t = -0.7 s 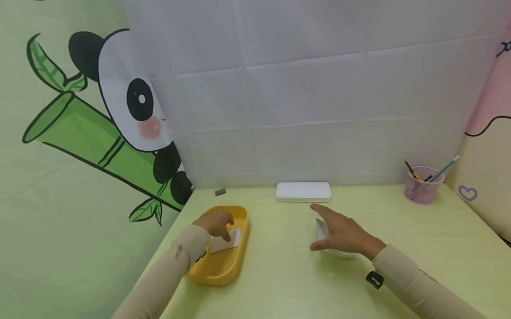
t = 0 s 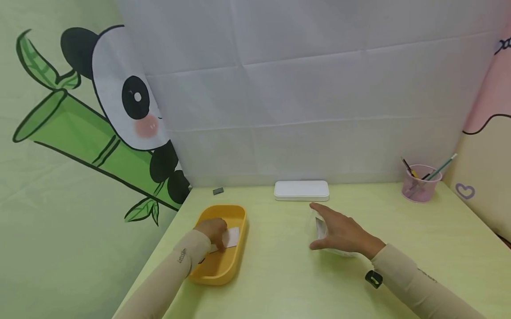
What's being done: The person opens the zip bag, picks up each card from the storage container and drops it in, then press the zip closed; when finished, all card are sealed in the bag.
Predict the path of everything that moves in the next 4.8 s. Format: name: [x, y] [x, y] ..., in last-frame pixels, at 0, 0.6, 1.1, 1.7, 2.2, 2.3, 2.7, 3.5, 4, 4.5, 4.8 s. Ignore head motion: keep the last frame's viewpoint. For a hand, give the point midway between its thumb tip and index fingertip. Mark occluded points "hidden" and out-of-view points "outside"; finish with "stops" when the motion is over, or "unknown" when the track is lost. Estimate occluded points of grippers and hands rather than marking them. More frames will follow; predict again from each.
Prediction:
white card: [228, 238] [227, 239] [227, 238] [228, 224] [232, 218] [241, 217] [275, 222] [303, 229] [306, 228] [309, 229] [313, 230]
left hand: [218, 241] [217, 241] [218, 238] [216, 226] [220, 218] [228, 218] [261, 223] [286, 229] [291, 228] [292, 232] [298, 233]

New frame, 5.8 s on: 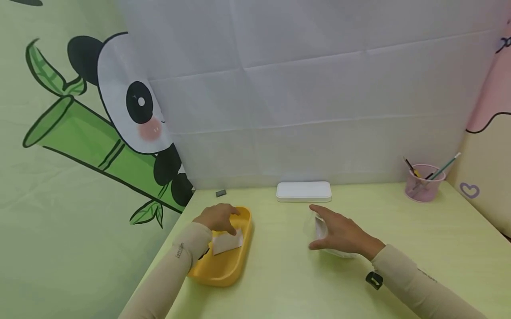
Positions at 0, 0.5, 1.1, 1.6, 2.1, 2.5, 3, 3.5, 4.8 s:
white card: [228, 242] [230, 241] [231, 238] [231, 239] [233, 239] [234, 234] [248, 207] [288, 220] [314, 229]
left hand: [233, 223] [222, 238] [221, 242] [220, 242] [223, 240] [221, 236] [232, 213] [275, 221] [295, 231]

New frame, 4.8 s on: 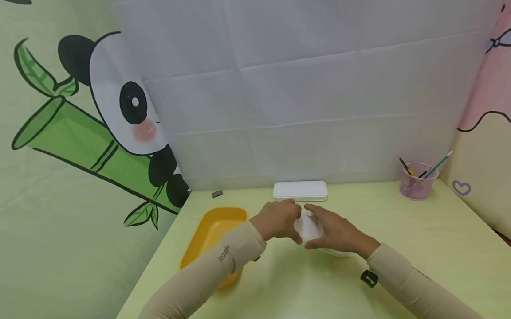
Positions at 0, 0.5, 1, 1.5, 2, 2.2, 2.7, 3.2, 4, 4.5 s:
clear plastic zip bag: [326, 240] [326, 240] [325, 240] [325, 241] [325, 242] [323, 240] [306, 230] [313, 225] [318, 230] [314, 231]
left hand: [291, 230] [288, 228] [292, 232] [293, 234] [294, 223] [294, 223] [287, 209] [293, 208] [302, 211] [298, 213]
right hand: [297, 224] [299, 224] [298, 225] [295, 225] [297, 227] [301, 226] [313, 218] [314, 207] [307, 204] [311, 207]

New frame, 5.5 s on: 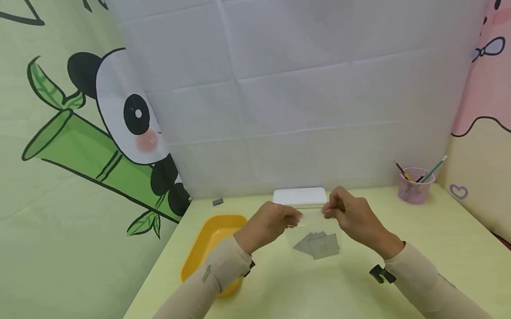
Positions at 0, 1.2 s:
clear plastic zip bag: [313, 234] [323, 265]
left hand: [291, 222] [302, 263]
right hand: [322, 211] [316, 252]

